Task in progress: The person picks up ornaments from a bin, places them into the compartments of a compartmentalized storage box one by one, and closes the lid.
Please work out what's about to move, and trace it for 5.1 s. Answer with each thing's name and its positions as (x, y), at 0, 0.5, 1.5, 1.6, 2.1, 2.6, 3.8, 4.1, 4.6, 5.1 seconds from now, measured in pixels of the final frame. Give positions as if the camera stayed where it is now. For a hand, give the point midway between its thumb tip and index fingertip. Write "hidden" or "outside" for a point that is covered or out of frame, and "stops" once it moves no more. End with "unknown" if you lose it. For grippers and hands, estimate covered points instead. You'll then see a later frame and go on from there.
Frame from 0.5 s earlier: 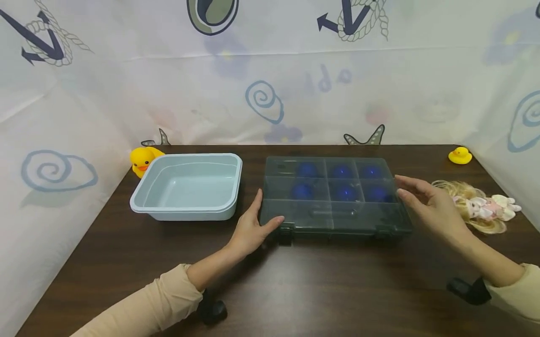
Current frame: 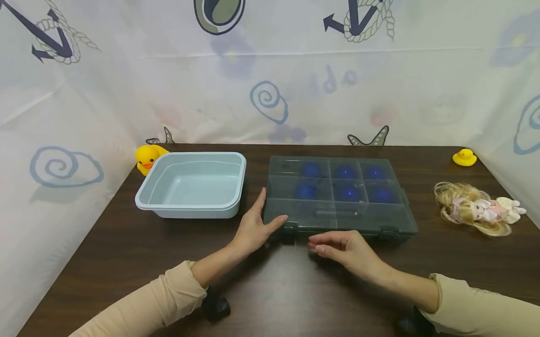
right hand: (307, 243) (290, 243) (285, 240) (284, 239) (281, 235) (289, 239) (381, 239) (382, 238) (382, 237) (380, 243)

